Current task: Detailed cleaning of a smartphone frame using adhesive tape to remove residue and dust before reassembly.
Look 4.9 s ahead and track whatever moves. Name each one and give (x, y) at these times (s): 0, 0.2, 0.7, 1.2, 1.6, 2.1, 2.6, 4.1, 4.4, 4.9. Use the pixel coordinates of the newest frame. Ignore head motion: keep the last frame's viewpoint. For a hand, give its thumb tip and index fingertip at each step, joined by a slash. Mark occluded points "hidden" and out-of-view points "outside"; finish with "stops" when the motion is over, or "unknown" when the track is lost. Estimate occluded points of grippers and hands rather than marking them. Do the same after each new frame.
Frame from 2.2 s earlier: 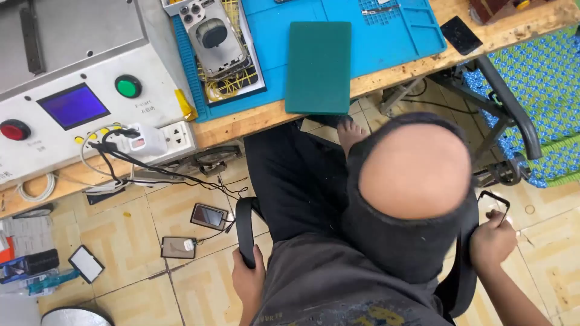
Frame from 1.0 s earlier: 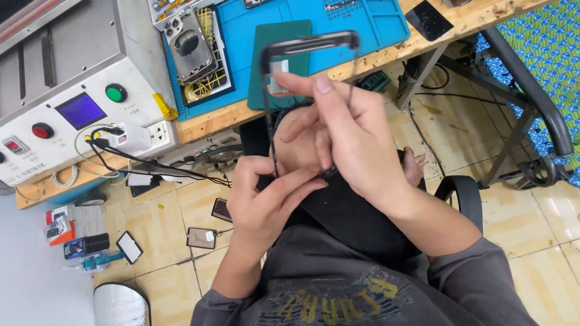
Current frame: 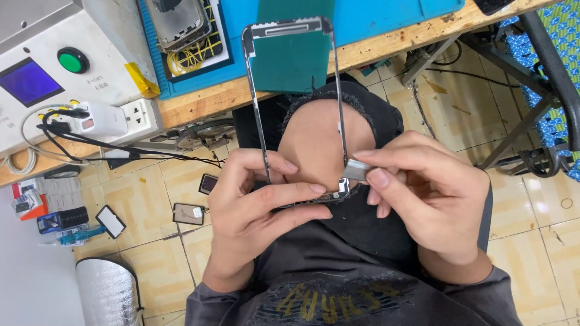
black smartphone bezel frame: (297, 118) (292, 113) (319, 129) (323, 139) (336, 133) (335, 129) (332, 128) (329, 128) (326, 128) (322, 128)
small metal razor blade: (357, 171) (344, 168) (360, 162) (359, 191) (369, 191) (366, 191) (359, 191) (358, 201) stops
left hand: (327, 209)/(317, 186) (320, 199)/(306, 179) (310, 192)/(319, 189) (330, 212)/(328, 201) (335, 207)/(330, 203) (333, 205)/(330, 203) (332, 206)/(306, 206) (335, 206)/(330, 204) stops
right hand: (372, 169)/(362, 155) (357, 171)/(353, 155) (373, 162)/(364, 145) (367, 195)/(366, 180) (379, 186)/(377, 180) (370, 189)/(375, 180) (363, 193)/(372, 181) (362, 203)/(371, 192) stops

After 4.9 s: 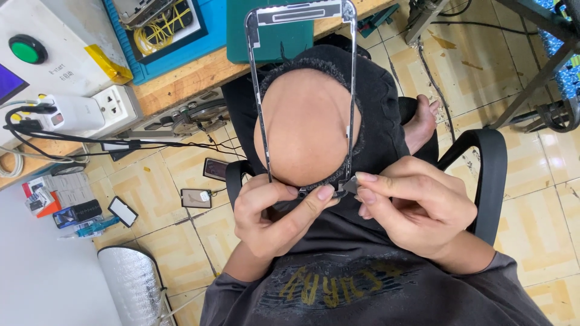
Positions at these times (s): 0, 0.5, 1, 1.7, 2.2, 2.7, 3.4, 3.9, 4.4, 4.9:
black smartphone bezel frame: (305, 102) (304, 102) (303, 102) (305, 102) (303, 103) (297, 108) (292, 117) stops
small metal razor blade: (351, 186) (351, 184) (348, 183) (352, 185) (350, 184) (354, 184) (363, 183) (359, 184) (358, 185) (364, 180)
left hand: (329, 187)/(322, 189) (327, 187)/(322, 190) (326, 187)/(322, 190) (328, 188)/(324, 190) (331, 189)/(324, 190) (333, 192)/(327, 192) (338, 192)/(335, 189) (337, 187)/(334, 191) (336, 189)/(336, 192) (339, 195)/(338, 188)
right hand: (357, 187)/(366, 175) (356, 185)/(366, 175) (355, 186)/(361, 174) (359, 187)/(367, 175) (357, 189)/(365, 177) (360, 187)/(370, 176) (372, 183)/(380, 174) (366, 186)/(375, 175) (363, 189)/(371, 177) (371, 180)/(379, 171)

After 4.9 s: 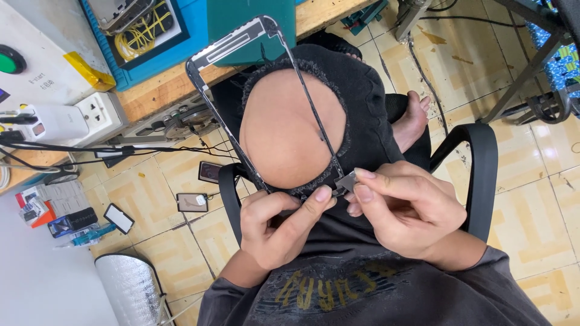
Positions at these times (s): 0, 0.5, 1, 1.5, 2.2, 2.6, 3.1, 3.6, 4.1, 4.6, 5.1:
black smartphone bezel frame: (272, 120) (270, 121) (269, 123) (268, 124) (247, 126) (224, 117) (200, 111) (194, 114) stops
small metal razor blade: (347, 181) (343, 185) (341, 185) (343, 185) (338, 155) (321, 147) (302, 136) stops
left hand: (326, 197)/(322, 190) (328, 190)/(320, 192) (329, 192)/(321, 192) (332, 193)/(323, 191) (311, 180)/(298, 177) (294, 181)/(276, 167) (270, 171)/(255, 155) (270, 176)/(255, 158) (275, 171)/(260, 162) (276, 171)/(261, 161) (277, 175)/(261, 159)
right hand: (355, 181)/(362, 172) (350, 187)/(357, 175) (348, 188)/(355, 176) (350, 188)/(357, 175) (351, 155)/(356, 140) (336, 144)/(337, 133) (313, 135)/(316, 121) (313, 138)/(319, 124) stops

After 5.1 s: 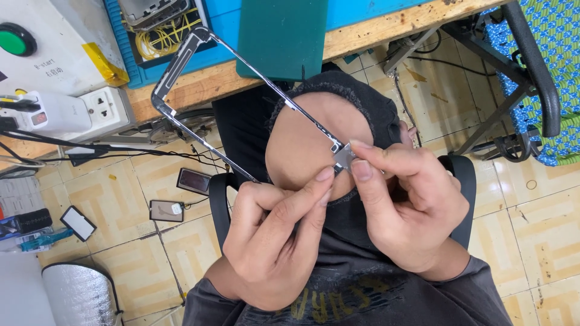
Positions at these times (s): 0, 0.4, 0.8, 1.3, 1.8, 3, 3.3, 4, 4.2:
black smartphone bezel frame: (251, 126) (251, 129) (252, 132) (265, 155) (272, 154) (271, 157) stops
left hand: (325, 190)/(319, 173) (327, 188)/(323, 173) (325, 187)/(322, 174) (324, 226)/(341, 212) (342, 200)/(342, 189) (345, 206)/(336, 192) stops
right hand: (359, 161)/(365, 147) (357, 163)/(360, 149) (358, 163)/(356, 152) (358, 159)/(357, 143) (368, 148)/(364, 133) (361, 155)/(356, 138) (360, 154)/(357, 140) (360, 157)/(354, 144) (359, 159)/(353, 146)

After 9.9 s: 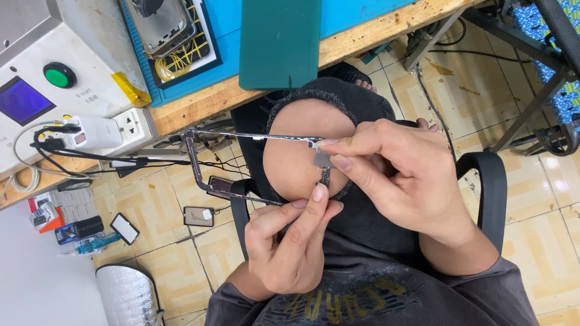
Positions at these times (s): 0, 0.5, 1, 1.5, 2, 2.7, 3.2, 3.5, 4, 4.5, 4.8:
small metal razor blade: (323, 158) (323, 158) (323, 160) (324, 161) (323, 162) (323, 163) (324, 164) (327, 162) (341, 162) stops
right hand: (336, 159)/(328, 145) (339, 158)/(326, 148) (337, 159)/(328, 148) (337, 161)/(326, 147) (337, 161)/(328, 152) (335, 164)/(327, 155) (335, 162)/(329, 155) (339, 159)/(332, 147) (351, 157)/(348, 146) (349, 152)/(346, 147) (347, 155)/(347, 149)

